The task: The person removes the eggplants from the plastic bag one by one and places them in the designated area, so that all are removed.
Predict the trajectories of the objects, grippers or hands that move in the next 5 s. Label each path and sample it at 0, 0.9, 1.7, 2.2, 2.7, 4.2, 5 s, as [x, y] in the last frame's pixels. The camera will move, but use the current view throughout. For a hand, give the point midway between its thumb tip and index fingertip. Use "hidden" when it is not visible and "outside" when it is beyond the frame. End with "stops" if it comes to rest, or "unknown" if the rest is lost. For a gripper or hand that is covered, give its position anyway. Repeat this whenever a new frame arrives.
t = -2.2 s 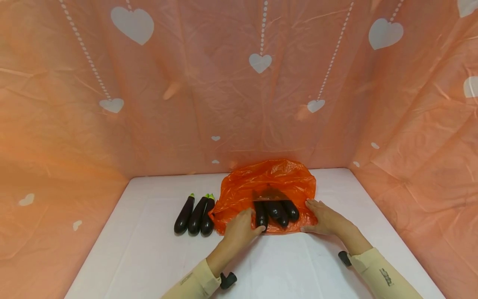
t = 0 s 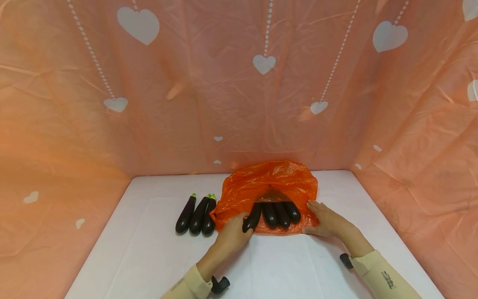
dark purple eggplant: [255, 214] [250, 221] [245, 225] [236, 220] [222, 211] [180, 202] [176, 208]
left hand: [248, 223] [241, 229] [235, 234] [226, 229] [211, 221] [171, 211] [166, 217]

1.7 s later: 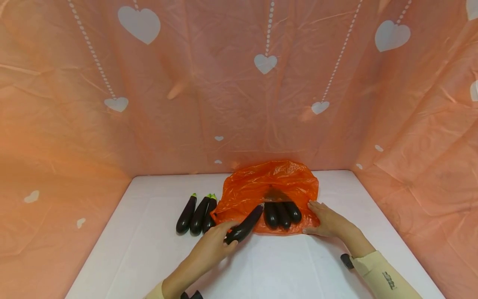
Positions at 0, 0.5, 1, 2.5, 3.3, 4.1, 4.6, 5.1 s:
dark purple eggplant: [246, 225] [237, 220] [222, 211] [181, 202] [176, 208] [176, 212] stops
left hand: [236, 234] [227, 229] [212, 221] [172, 211] [167, 217] stops

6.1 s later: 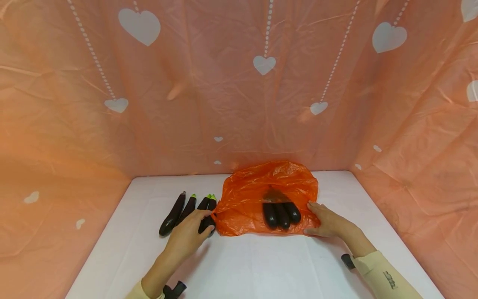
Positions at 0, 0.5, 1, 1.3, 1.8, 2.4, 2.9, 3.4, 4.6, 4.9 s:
left hand: [210, 221] [232, 224] [246, 224] [253, 224] [262, 224] [264, 221] [266, 221] [267, 222] [256, 219] [252, 221]

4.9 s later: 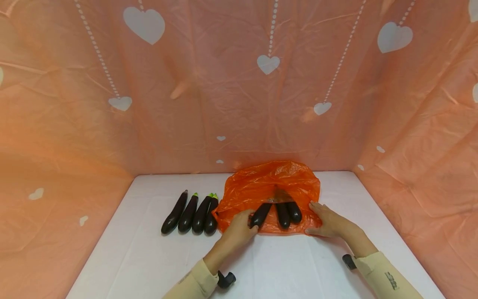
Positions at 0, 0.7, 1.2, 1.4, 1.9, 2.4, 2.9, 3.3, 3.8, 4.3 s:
dark eggplant with bright green stem: [262, 213] [255, 217] [254, 220] [253, 222] [246, 223] [236, 219] [225, 215] [214, 212] [201, 207] [185, 203]
left hand: [254, 220] [245, 224] [242, 228] [242, 229] [233, 230] [222, 228] [211, 223] [200, 221] [186, 216] [172, 214]

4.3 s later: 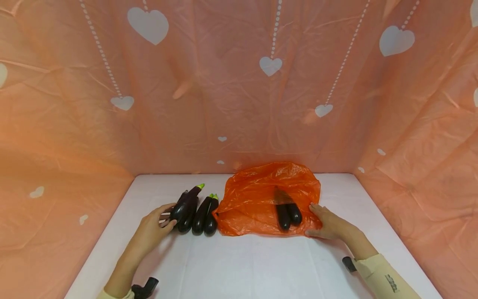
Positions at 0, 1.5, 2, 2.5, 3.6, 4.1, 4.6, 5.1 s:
dark eggplant with bright green stem: [185, 203] [166, 208] stops
left hand: [173, 214] [154, 217] [155, 220] [155, 220] [167, 212] [191, 211] [215, 215] [237, 224]

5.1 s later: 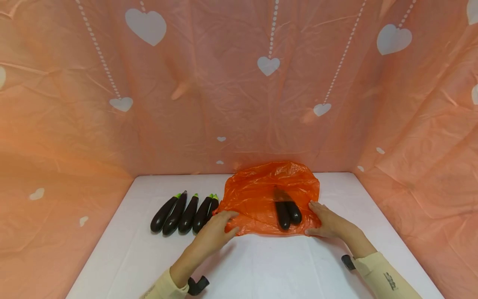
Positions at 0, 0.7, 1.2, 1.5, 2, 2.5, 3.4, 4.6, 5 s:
slim curved dark eggplant: [282, 213] [282, 213] [282, 213] [282, 213] [283, 213] [283, 213] [281, 211] [264, 215] [259, 220]
left hand: [236, 223] [262, 228] [275, 226] [279, 224] [282, 222] [282, 221] [278, 219] [255, 223] [249, 226]

